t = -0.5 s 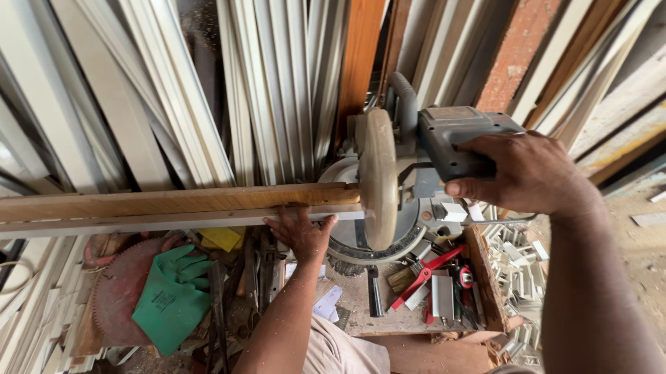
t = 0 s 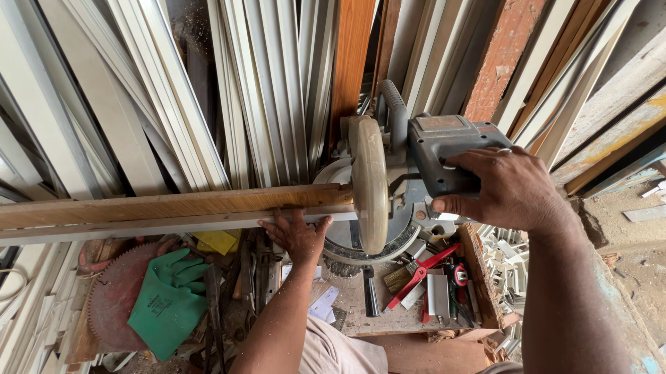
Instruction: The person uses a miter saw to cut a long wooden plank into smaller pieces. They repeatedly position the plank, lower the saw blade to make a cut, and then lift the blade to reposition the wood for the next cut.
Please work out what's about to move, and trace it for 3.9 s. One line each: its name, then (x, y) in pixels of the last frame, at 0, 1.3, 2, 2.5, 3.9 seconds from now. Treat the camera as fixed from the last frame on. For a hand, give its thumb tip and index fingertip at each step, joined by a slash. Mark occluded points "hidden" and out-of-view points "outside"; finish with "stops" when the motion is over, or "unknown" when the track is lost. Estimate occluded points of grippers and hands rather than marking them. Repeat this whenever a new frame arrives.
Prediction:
right hand: (436, 210)/(451, 167) (426, 219)/(446, 175) (423, 219)/(444, 174) (425, 220)/(445, 175) (429, 214)/(441, 178)

